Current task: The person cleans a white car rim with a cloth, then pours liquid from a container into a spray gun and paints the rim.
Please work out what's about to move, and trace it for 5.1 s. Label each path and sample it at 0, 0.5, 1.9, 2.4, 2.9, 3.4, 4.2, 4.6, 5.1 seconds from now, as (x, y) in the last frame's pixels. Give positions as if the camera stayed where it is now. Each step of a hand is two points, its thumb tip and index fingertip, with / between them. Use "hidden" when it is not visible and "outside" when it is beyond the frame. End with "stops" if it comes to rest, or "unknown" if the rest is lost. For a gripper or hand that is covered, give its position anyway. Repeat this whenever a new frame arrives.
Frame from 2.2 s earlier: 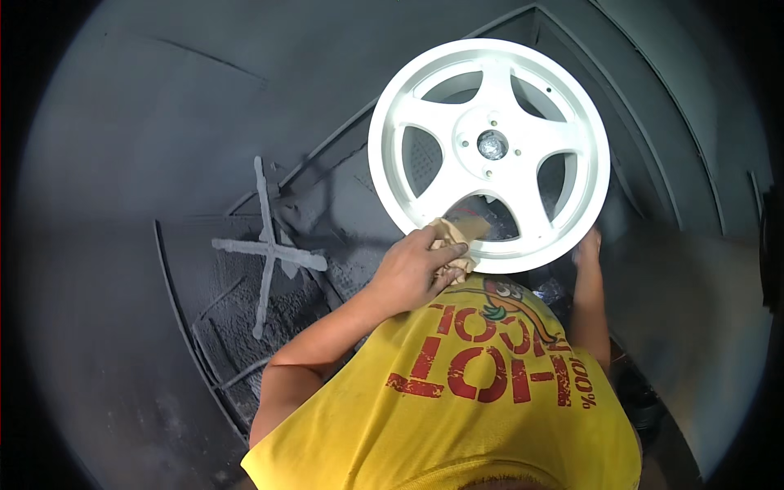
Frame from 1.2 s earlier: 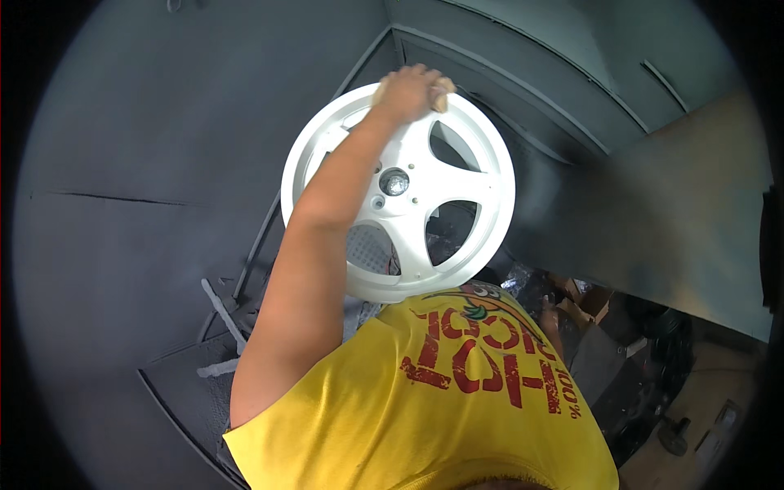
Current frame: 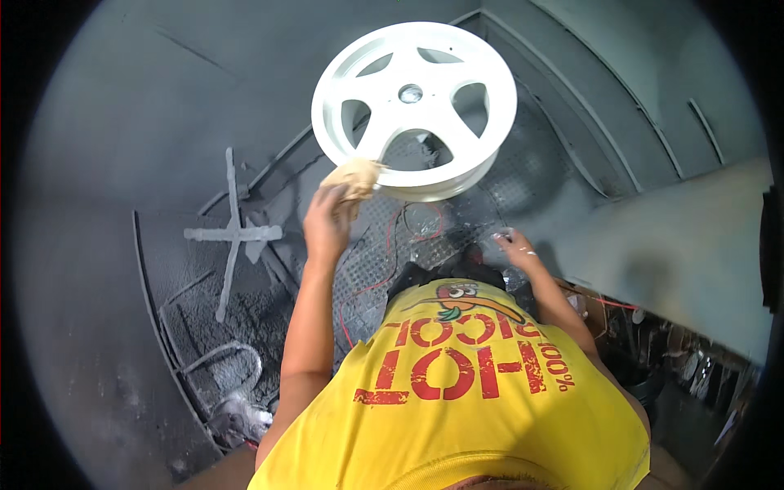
beige wiping cloth: (353, 181) (448, 328) hidden hidden hidden hidden hidden hidden hidden
green rectangular metal can: hidden hidden (292, 475) (292, 475) (292, 475) (292, 475) (286, 470) (285, 467) outside
left hand: (356, 204)/(353, 187) (433, 328)/(443, 315) (425, 440)/(423, 438) (410, 464)/(410, 463) (414, 468)/(416, 466) (431, 466)/(431, 463) (435, 481)/(441, 479) outside outside
right hand: (496, 237)/(499, 234) (443, 336)/(444, 301) (506, 353)/(509, 348) (446, 357)/(451, 348) (404, 362)/(407, 355) (383, 381)/(386, 374) (295, 466)/(282, 455) (281, 465)/(273, 455) (280, 483)/(265, 471)

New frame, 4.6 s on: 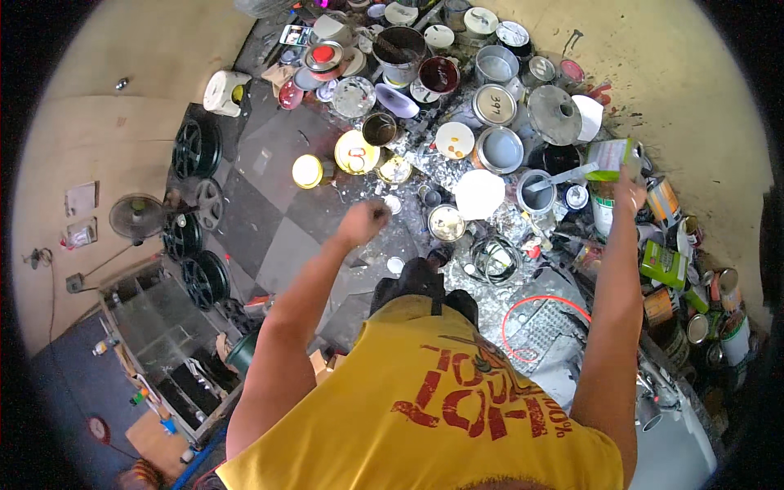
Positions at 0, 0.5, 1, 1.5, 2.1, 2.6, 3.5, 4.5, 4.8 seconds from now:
green rectangular metal can: (611, 160) (615, 312) (567, 352) (559, 356) (570, 388) (598, 473) (637, 488) (645, 488) (648, 488)
pale lilac paper paint strainer: (396, 100) (396, 100) (405, 102) (406, 107) (541, 181) (632, 435) (658, 434) stops
left hand: (388, 219)/(383, 213) (385, 113)/(380, 104) (385, 106)/(386, 96) (382, 96)/(382, 94) (499, 152)/(509, 140) (632, 407)/(641, 411) (648, 430)/(652, 431) (645, 426)/(651, 431) (638, 422)/(646, 424)
right hand: (620, 162)/(631, 175) (614, 349)/(638, 342) (562, 366)/(589, 361) (552, 370)/(579, 362) (558, 398)/(582, 394) (582, 469)/(603, 467) (632, 465)/(657, 467) (637, 464)/(662, 458) (638, 465)/(661, 455)

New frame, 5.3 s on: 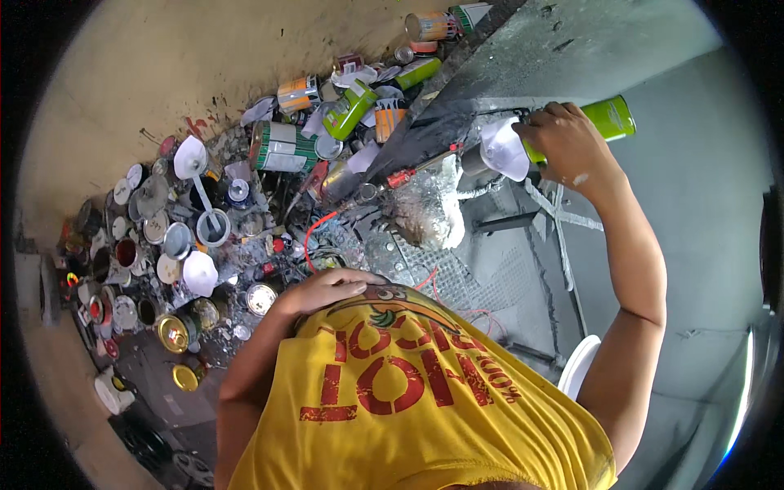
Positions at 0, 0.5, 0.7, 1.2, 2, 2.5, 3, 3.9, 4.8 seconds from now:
green rectangular metal can: (581, 127) (568, 124) (573, 129) (586, 146) (601, 137) (547, 185) (318, 40) hidden hidden
left hand: (365, 290)/(381, 285) (277, 308)/(299, 306) (268, 311)/(288, 309) (265, 312)/(285, 312) (255, 309)/(275, 313) (245, 309)/(261, 309) (254, 321)/(260, 320) (261, 329)/(271, 315) (314, 345)/(311, 336)
right hand: (548, 155)/(523, 129) (534, 146)/(516, 126) (539, 156)/(518, 120) (543, 160)/(533, 117) (562, 158)/(545, 108) (546, 159)/(559, 130) (317, 65)/(341, 52) (340, 327)/(346, 320) (521, 171)/(521, 162)

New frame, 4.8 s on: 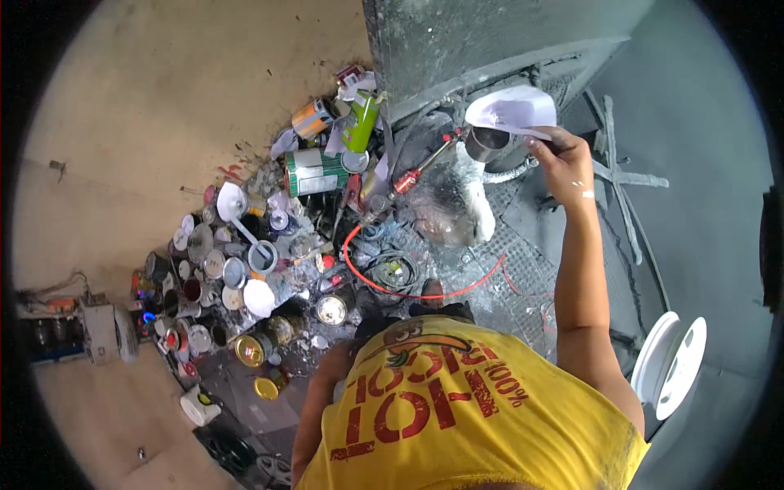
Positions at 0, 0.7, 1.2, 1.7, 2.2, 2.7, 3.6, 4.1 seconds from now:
pale lilac paper paint strainer: (511, 111) (373, 237) (251, 304) (212, 311) (215, 315) (215, 315) hidden hidden
metal spray gun with cup and red knobs: (472, 142) (472, 142) (472, 142) (472, 142) (502, 139) (537, 143) (585, 416) (619, 448)
red air hose: (355, 272) (355, 272) (355, 272) (355, 272) (371, 277) (400, 292) (532, 368) (558, 481)
left hand: (363, 352)/(362, 344) (364, 298)/(354, 273) (240, 335)/(239, 332) (212, 320)/(201, 320) (308, 367)/(309, 356) (290, 350)/(290, 343) (581, 366)/(581, 363) (611, 408)/(608, 406)
right hand: (529, 142)/(529, 132) (393, 256)/(385, 248) (325, 316)/(310, 296) (427, 214)/(436, 198) (467, 131)/(483, 149) (497, 152)/(504, 150) (558, 426)/(566, 416) (599, 451)/(610, 441)

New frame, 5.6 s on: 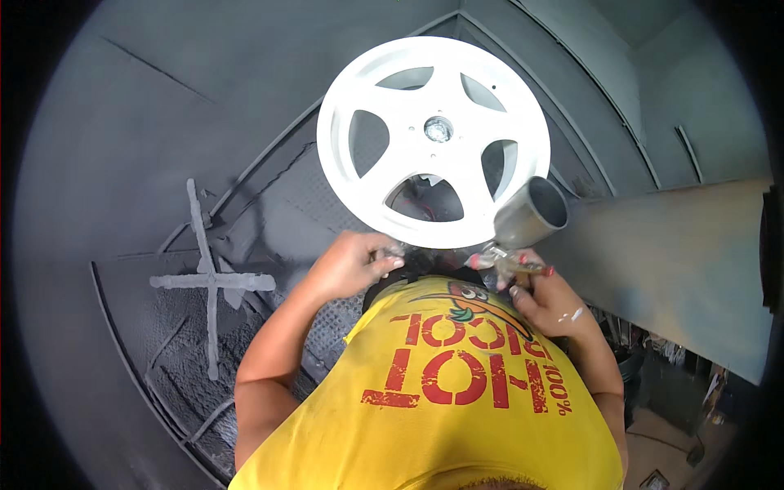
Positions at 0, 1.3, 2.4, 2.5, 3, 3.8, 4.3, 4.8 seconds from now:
white five-spoke car rim: (435, 138) (435, 138) (435, 138) (435, 138) (435, 138) (435, 138) (435, 138) (401, 191)
metal spray gun with cup and red knobs: (519, 236) (541, 245) (452, 298) (435, 293) (378, 256) (384, 210) (409, 211) (443, 207)
red air hose: hidden (502, 328) (522, 284) (518, 277) (471, 241) (429, 222) (435, 221) (447, 223)
left hand: (398, 262)/(397, 256) (431, 304)/(436, 299) (465, 307)/(443, 274) (447, 297)/(422, 272) (384, 247)/(369, 236) (374, 203)/(359, 180) (342, 202)/(323, 181) (364, 218)/(340, 199)
right hand: (520, 289)/(504, 270) (518, 294)/(511, 263) (453, 322)/(449, 309) (443, 319)/(439, 309) (388, 269)/(381, 259) (381, 229)/(382, 216) (406, 230)/(403, 217) (436, 220)/(431, 212)

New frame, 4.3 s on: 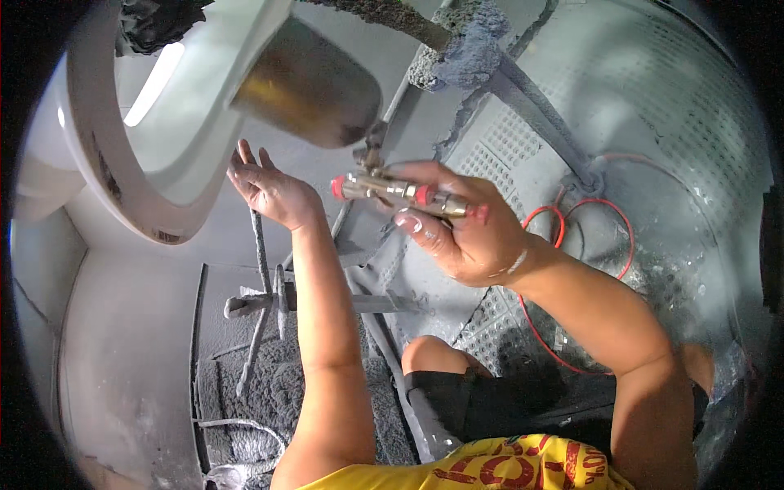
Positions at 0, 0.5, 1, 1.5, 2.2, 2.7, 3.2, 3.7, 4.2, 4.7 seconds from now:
white five-spoke car rim: (137, 116) (134, 95) (147, 87) (133, 102) (153, 53) (144, 45) (147, 57) (159, 64) (156, 51) (143, 65)
metal spray gun with cup and red knobs: (358, 147) (373, 44) (368, 35) (351, 46) (386, 12) (392, 6) (392, 18) (391, 25) (386, 36) (370, 62)
red air hose: (588, 208) (631, 202) (627, 195) (620, 190) (646, 190) (653, 190) (643, 190) (634, 186) (640, 177) (632, 186)
left hand: (234, 172)/(231, 148) (214, 190)/(212, 167) (209, 309)/(180, 236) (213, 355)/(173, 263) (204, 280)/(201, 192) (194, 287)/(187, 200) (208, 300)/(193, 220) (202, 295)/(186, 208) (188, 330)/(179, 230) (219, 291)/(188, 217)
right hand: (399, 222)/(385, 179) (396, 129)/(375, 104) (385, 111)/(387, 84) (377, 126)/(381, 98) (403, 88)/(406, 42) (408, 86)/(406, 41) (409, 89)/(415, 49) (412, 88)/(415, 76) (416, 112)/(416, 63) (406, 138)/(406, 122)

